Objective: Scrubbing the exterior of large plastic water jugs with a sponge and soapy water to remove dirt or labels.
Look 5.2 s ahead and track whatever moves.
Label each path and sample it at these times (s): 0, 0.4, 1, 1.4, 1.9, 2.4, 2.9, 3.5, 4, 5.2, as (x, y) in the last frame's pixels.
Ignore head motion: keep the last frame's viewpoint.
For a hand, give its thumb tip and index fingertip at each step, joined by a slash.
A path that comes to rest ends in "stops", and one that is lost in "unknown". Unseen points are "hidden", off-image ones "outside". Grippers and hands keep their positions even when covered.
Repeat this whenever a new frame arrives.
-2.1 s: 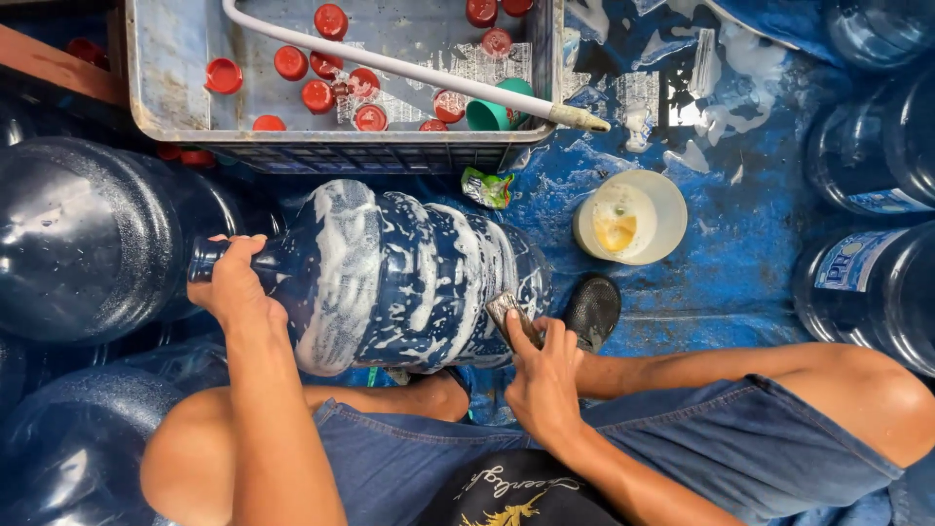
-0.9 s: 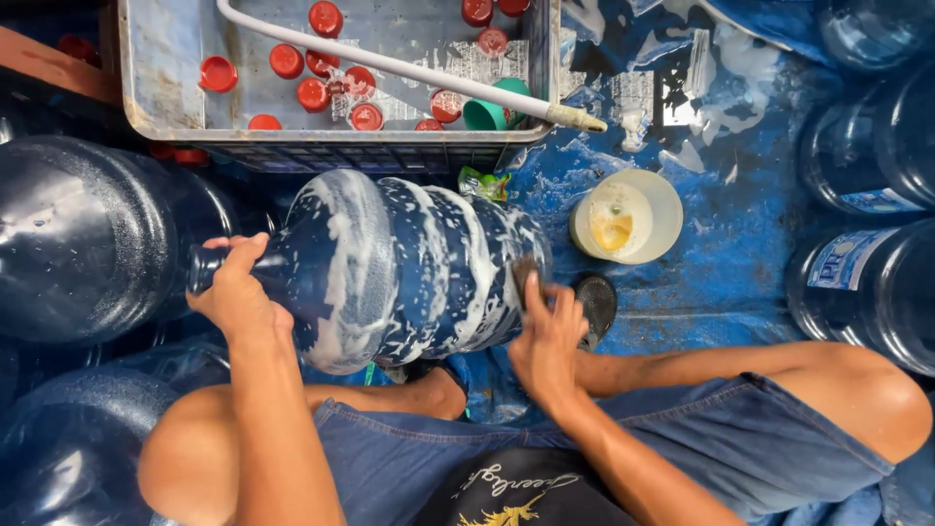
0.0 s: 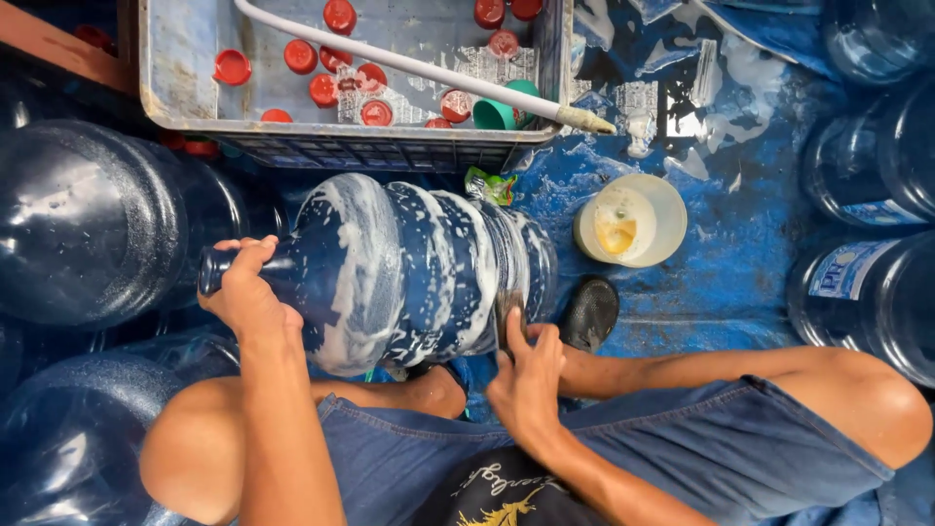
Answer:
soapy blue water jug: (409, 273) (410, 269) (407, 269) (406, 271) (408, 275) (419, 268) (417, 271) (402, 260) (409, 256) (510, 299)
dark scrubbing sponge: (510, 317) (512, 270) (520, 290) (501, 215) (501, 223) (520, 206) (516, 225) (521, 224) (523, 196) (615, 191)
left hand: (275, 245)/(235, 254) (272, 247)/(233, 251) (257, 221)/(224, 238) (272, 232)/(221, 244) (294, 231)/(240, 241) (323, 255)/(274, 238) (302, 228)/(264, 234) (272, 211)/(224, 227) (262, 219)/(228, 227) (356, 215)/(347, 202)
right hand: (507, 362)/(510, 313) (506, 306)/(518, 259) (528, 332)/(519, 289) (521, 244)/(503, 208) (507, 249)/(497, 221) (534, 232)/(522, 198) (525, 256)/(519, 221) (535, 262)/(523, 221) (539, 235)/(528, 192) (643, 246)/(649, 181)

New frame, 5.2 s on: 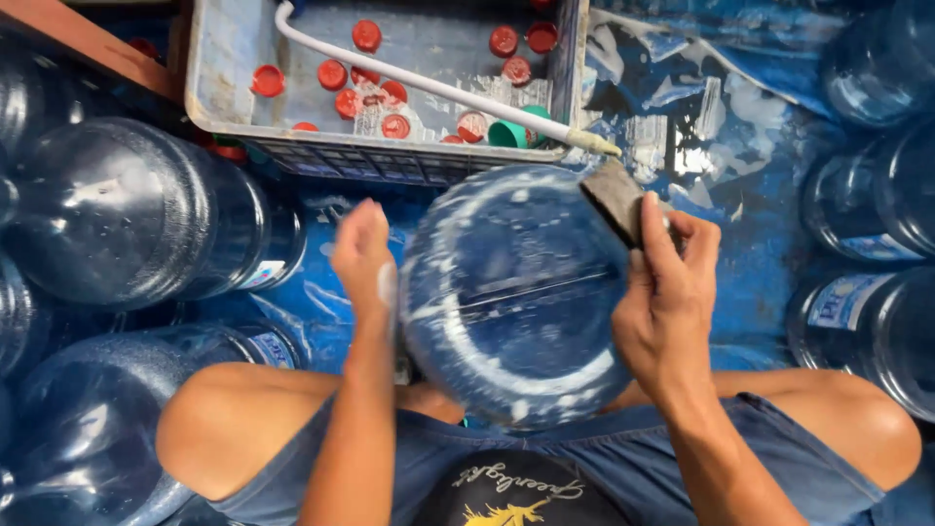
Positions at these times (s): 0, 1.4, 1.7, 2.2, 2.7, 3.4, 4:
soapy blue water jug: (519, 295) (484, 239) (470, 238) (447, 233) (451, 234) (458, 237) (440, 227)
dark scrubbing sponge: (621, 202) (653, 251) (591, 302) (549, 292) (593, 265) (574, 206) (544, 314)
left hand: (378, 216)/(371, 204) (526, 239)/(519, 158) (510, 232)/(507, 154) (488, 226)/(486, 151) (490, 238)/(497, 161) (498, 242)/(509, 170) (478, 233)/(491, 159)
right hand: (644, 254)/(652, 193) (659, 284)/(658, 222) (592, 325)/(611, 293) (561, 309)/(574, 283) (590, 295)/(611, 256) (617, 234)/(571, 196) (546, 326)/(559, 306)

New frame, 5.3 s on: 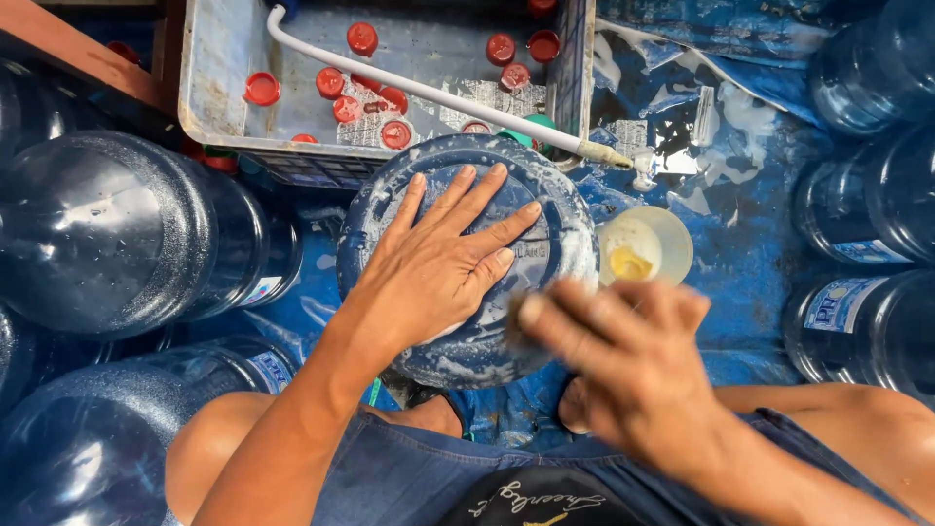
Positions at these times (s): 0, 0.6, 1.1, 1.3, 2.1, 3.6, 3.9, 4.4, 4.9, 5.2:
soapy blue water jug: (467, 262) (462, 254) (458, 252) (455, 250) (467, 262) (457, 262) (449, 259) (446, 258) (434, 256) (455, 255)
dark scrubbing sponge: (529, 324) (604, 285) (547, 355) (595, 279) (532, 337) (594, 298) (520, 367) (585, 290) (551, 319) (416, 389)
left hand: (507, 256)/(540, 204) (502, 252)/(518, 185) (492, 247)/(520, 190) (491, 246)/(519, 190) (496, 266)/(543, 219) (508, 262)/(509, 187) (499, 246)/(495, 176) (498, 244)/(497, 174) (483, 225)/(468, 159) (513, 233)/(501, 168)
right hand: (582, 364)/(528, 309) (598, 313)/(624, 284) (545, 361)/(559, 359) (584, 306)/(613, 274) (571, 374)/(534, 333) (587, 321)/(613, 298) (523, 370)/(533, 375) (581, 307)/(604, 291) (565, 337)/(542, 329) (415, 405)/(408, 378)

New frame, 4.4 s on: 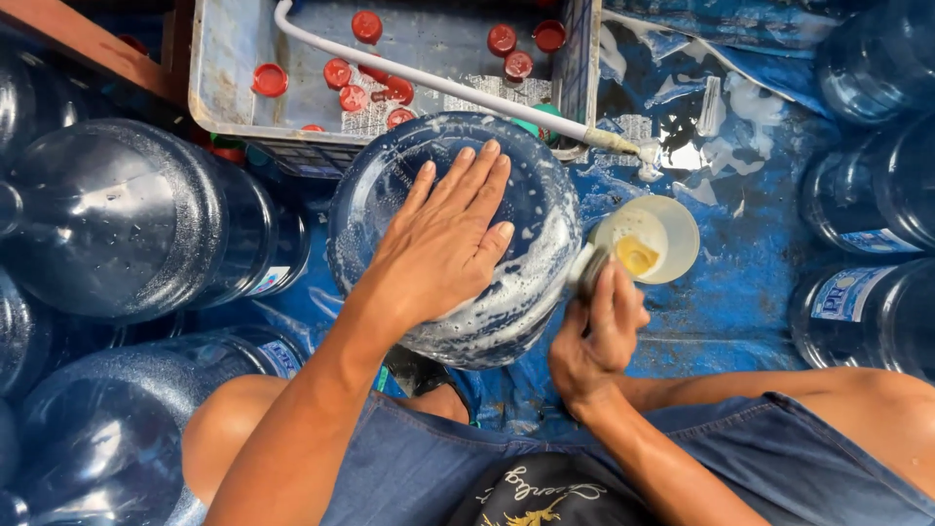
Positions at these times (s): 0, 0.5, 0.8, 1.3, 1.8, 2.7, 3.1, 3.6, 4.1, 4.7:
soapy blue water jug: (454, 240) (442, 239) (463, 237) (470, 245) (466, 249) (471, 250) (467, 250) stops
dark scrubbing sponge: (592, 272) (558, 301) (424, 370) (582, 299) (582, 226) (517, 338) (551, 336) (603, 271) (555, 337) (596, 269)
left hand: (506, 226)/(505, 157) (491, 207)/(476, 142) (520, 215)/(508, 151) (512, 238)/(544, 191) (510, 244)/(544, 197) (517, 249)/(550, 199) (509, 247)/(544, 202) (506, 241)/(545, 203) (501, 237)/(546, 200) (495, 250)/(548, 220)
right hand: (587, 290)/(611, 271) (572, 319)/(550, 310) (424, 385)/(417, 359) (593, 311)/(615, 297) (650, 264)/(587, 225) (572, 377)/(514, 337) (579, 351)/(571, 340) (598, 300)/(624, 268) (564, 342)/(568, 340) (598, 297)/(609, 269)

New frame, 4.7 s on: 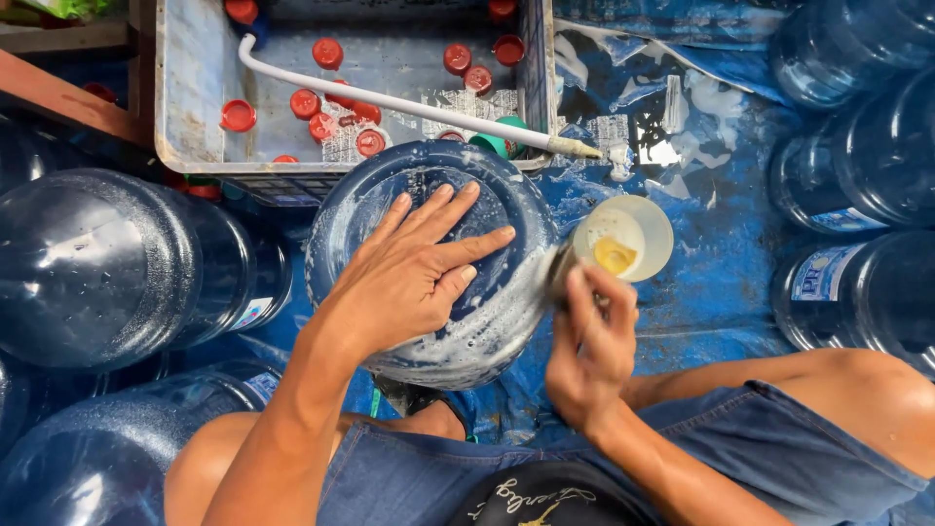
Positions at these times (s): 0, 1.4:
dark scrubbing sponge: (564, 278) (513, 328)
left hand: (464, 267)/(513, 234) (487, 278)/(515, 254)
right hand: (569, 305)/(575, 277) (563, 360)/(510, 327)

